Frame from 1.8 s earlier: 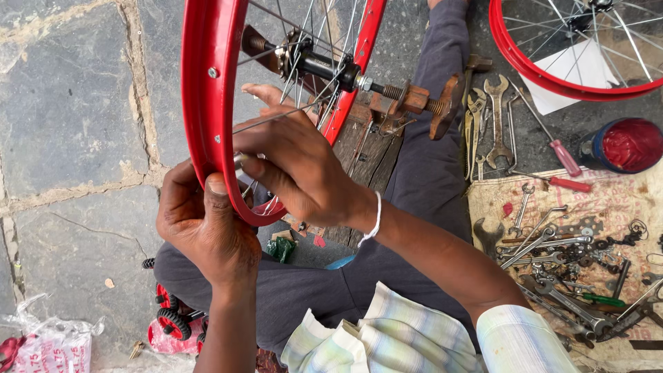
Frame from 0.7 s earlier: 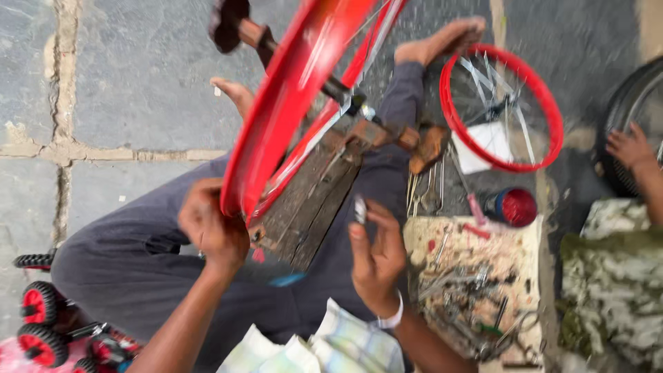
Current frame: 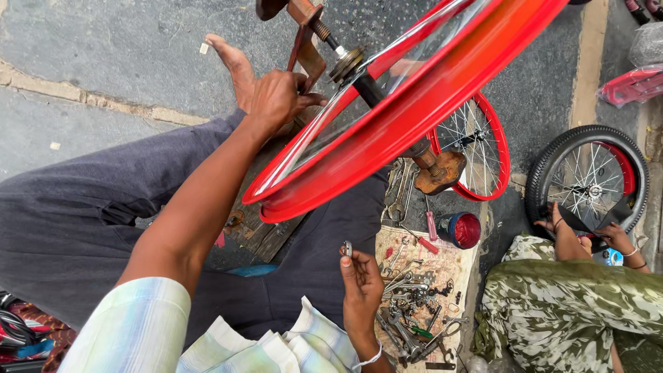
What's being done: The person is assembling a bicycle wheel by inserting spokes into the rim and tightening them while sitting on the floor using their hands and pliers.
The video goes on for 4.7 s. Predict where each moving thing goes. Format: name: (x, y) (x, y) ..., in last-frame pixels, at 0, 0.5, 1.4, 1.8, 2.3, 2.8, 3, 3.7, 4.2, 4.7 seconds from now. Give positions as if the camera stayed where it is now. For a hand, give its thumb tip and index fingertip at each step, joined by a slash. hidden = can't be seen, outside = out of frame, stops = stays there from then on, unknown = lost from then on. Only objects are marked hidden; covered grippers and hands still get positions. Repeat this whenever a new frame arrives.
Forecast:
red spoked bicycle wheel: (399, 98) (399, 98) (389, 99) (389, 104) (383, 103) (383, 103) (379, 102) (332, 86) (361, 93) (387, 98)
round metal spoke wrench: (347, 250) (322, 231) (288, 227) (269, 225) (274, 233) (288, 216) (294, 210) (311, 189) (329, 201) (368, 206)
left hand: (325, 103)/(300, 94) (324, 102)/(296, 96) (322, 102)/(293, 99) (324, 104)/(297, 99) (321, 101)/(296, 97) (321, 103)/(291, 100) (321, 103)/(294, 98) (238, 156)/(249, 174) (303, 208)/(288, 185) (343, 205)/(324, 177)
right hand: (345, 261)/(345, 255) (320, 243)/(322, 237) (254, 205)/(264, 196) (253, 206)/(268, 202) (249, 215)/(275, 234) (265, 202)/(265, 197) (260, 200)/(262, 195) (305, 206)/(320, 183) (316, 202)/(328, 182) (358, 223)/(389, 209)

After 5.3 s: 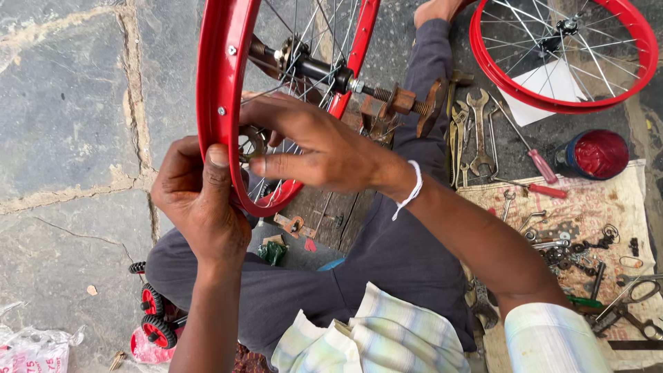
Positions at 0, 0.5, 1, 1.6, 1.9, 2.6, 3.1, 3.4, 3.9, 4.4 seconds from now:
red spoked bicycle wheel: (295, 67) (297, 60) (284, 60) (339, 63) (339, 63) (341, 62) (340, 61) (278, 71) (309, 74) (321, 77)
round metal spoke wrench: (249, 144) (252, 148) (334, 126) hidden hidden hidden hidden hidden hidden (352, 127)
left hand: (212, 149)/(221, 148) (225, 149)/(231, 143) (187, 165)/(200, 137) (263, 177)/(276, 176) (273, 176)/(281, 176) (294, 191)/(273, 162) (297, 188)/(278, 165) (241, 203)/(181, 174) (272, 195)/(248, 178) (296, 190)/(277, 171)
right hand: (250, 170)/(221, 121) (252, 149)/(260, 134) (328, 144)/(338, 125) (348, 140)/(346, 128) (352, 143)/(356, 135) (350, 139)/(354, 132) (352, 137)/(361, 135) (351, 138)/(357, 132) (348, 138)/(348, 127) (345, 137)/(339, 120)

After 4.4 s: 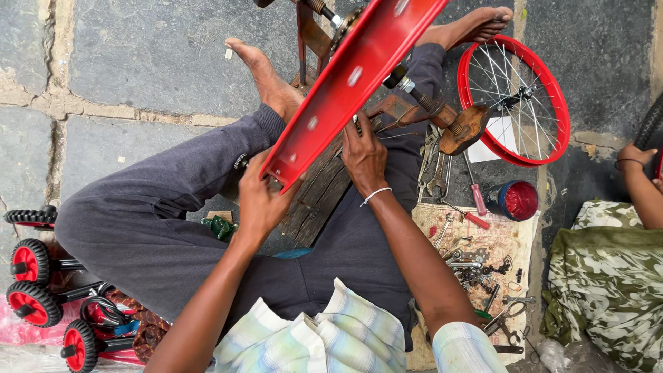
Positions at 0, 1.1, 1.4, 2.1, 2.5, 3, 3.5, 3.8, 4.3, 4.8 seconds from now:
red spoked bicycle wheel: (357, 67) (414, 50) (434, 55) (450, 55) (467, 54) (463, 56) (401, 56) (355, 61) (335, 74) (335, 74)
round metal spoke wrench: (357, 124) (317, 150) (320, 152) (362, 97) (330, 116) (342, 120) (363, 105) (339, 157) hidden hidden
left hand: (298, 175)/(282, 149) (284, 153)/(265, 132) (303, 144)/(301, 126) (305, 115)/(278, 116) (311, 126)/(290, 112) (313, 127)/(305, 125) (332, 89)/(297, 38) (206, 135)/(232, 137) (253, 167)/(264, 173) (271, 172)/(274, 169)
right hand: (346, 132)/(347, 114) (311, 174)/(309, 124) (319, 163)/(330, 124) (338, 118)/(375, 75) (317, 139)/(335, 93) (335, 133)/(357, 98) (350, 130)/(379, 108) (333, 167)/(341, 155) (332, 135)/(334, 123) (331, 132)/(334, 116)

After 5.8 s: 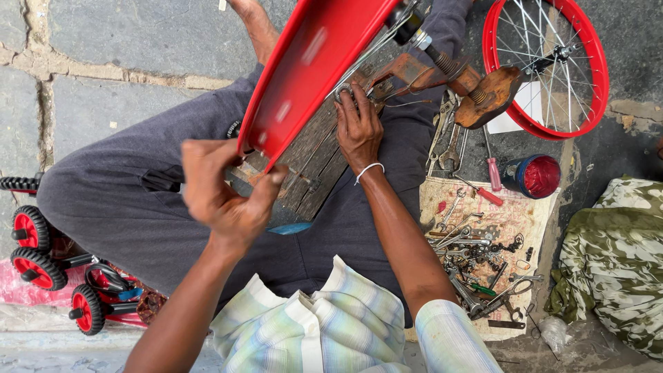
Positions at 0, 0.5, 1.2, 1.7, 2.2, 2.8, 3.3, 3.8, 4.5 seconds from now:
red spoked bicycle wheel: (331, 41) (329, 46) (327, 50) (356, 26) (492, 33) (521, 46) (360, 6) (434, 6) outside
round metal spoke wrench: (344, 92) (345, 92) (343, 93) (317, 153) (334, 133) (341, 120) (375, 194) (375, 188) hidden
left hand: (282, 163)/(249, 140) (284, 159)/(254, 131) (275, 167)/(251, 143) (263, 159)/(260, 155) (312, 150)/(295, 129) (350, 130)/(310, 71) (277, 64)/(277, 66) (355, 44)/(333, 41) (359, 42)/(330, 40)
right hand: (338, 106)/(342, 92) (339, 106)/(343, 92) (338, 107)/(341, 93) (309, 177)/(329, 148) (321, 152)/(322, 111) (329, 133)/(359, 100) (373, 201)/(379, 193) (368, 194)/(375, 187) (291, 173)/(305, 164)

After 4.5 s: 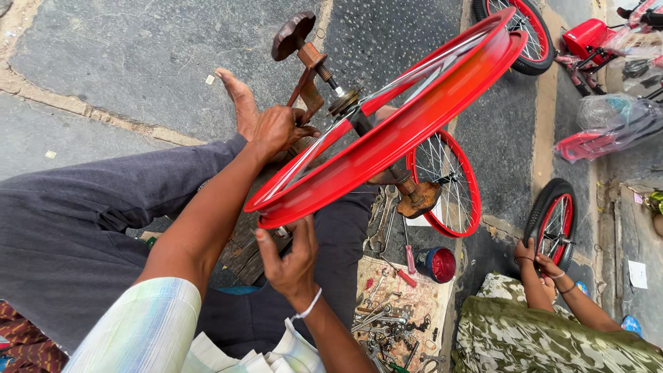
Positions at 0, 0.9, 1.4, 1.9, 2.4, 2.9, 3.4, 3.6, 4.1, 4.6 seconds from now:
red spoked bicycle wheel: (383, 122) (382, 115) (379, 114) (379, 122) (354, 120) (369, 137) (394, 141) (388, 140) (350, 123) (329, 112)
round metal spoke wrench: hidden (299, 247) (262, 232) (283, 225) (299, 220) (315, 217) (337, 207) (339, 192) (342, 222) (312, 166)
left hand: (319, 136)/(295, 128) (318, 131)/(293, 125) (317, 129)/(292, 124) (316, 131)/(294, 125) (298, 131)/(290, 114) (279, 219)/(263, 207) (325, 206)/(312, 199) (339, 207)/(333, 188) (240, 181)/(265, 182) (228, 199)/(232, 199)
right hand: (263, 229)/(276, 223) (273, 230)/(295, 244) (249, 214)/(262, 219) (259, 212)/(266, 200) (295, 228)/(295, 222) (305, 228)/(322, 197) (323, 213)/(352, 206) (313, 215)/(346, 204) (335, 231)/(344, 221) (305, 180)/(311, 167)

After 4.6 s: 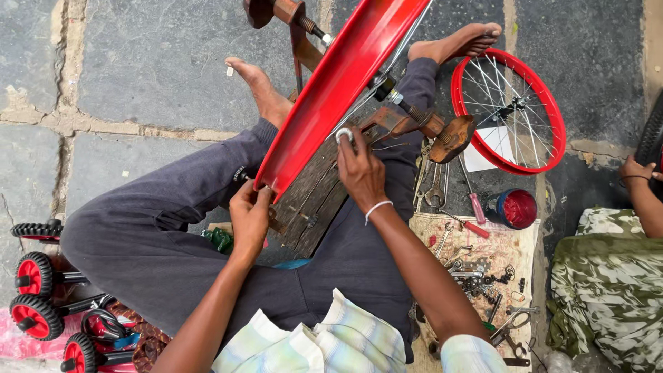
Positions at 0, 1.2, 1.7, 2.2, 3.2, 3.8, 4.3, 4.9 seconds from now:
red spoked bicycle wheel: (347, 73) (340, 82) (345, 82) (337, 81) (344, 78) (360, 68) (371, 70) (351, 68)
round metal spoke wrench: (344, 136) (343, 131) (348, 130) (341, 129) (315, 173) (333, 164) (353, 158) (345, 175)
left hand: (269, 186)/(273, 185) (299, 187)/(286, 177) (292, 179)/(245, 137) (289, 184)/(266, 171) (281, 194)/(275, 189) (310, 163)/(291, 151) (345, 143)/(332, 135) (212, 144)/(232, 146)
right hand: (341, 151)/(343, 136) (340, 144)/(342, 128) (342, 143)/(344, 128) (339, 142)/(341, 129) (313, 187)/(326, 164) (325, 163)/(342, 134) (338, 164)/(362, 140) (336, 188)/(343, 177)

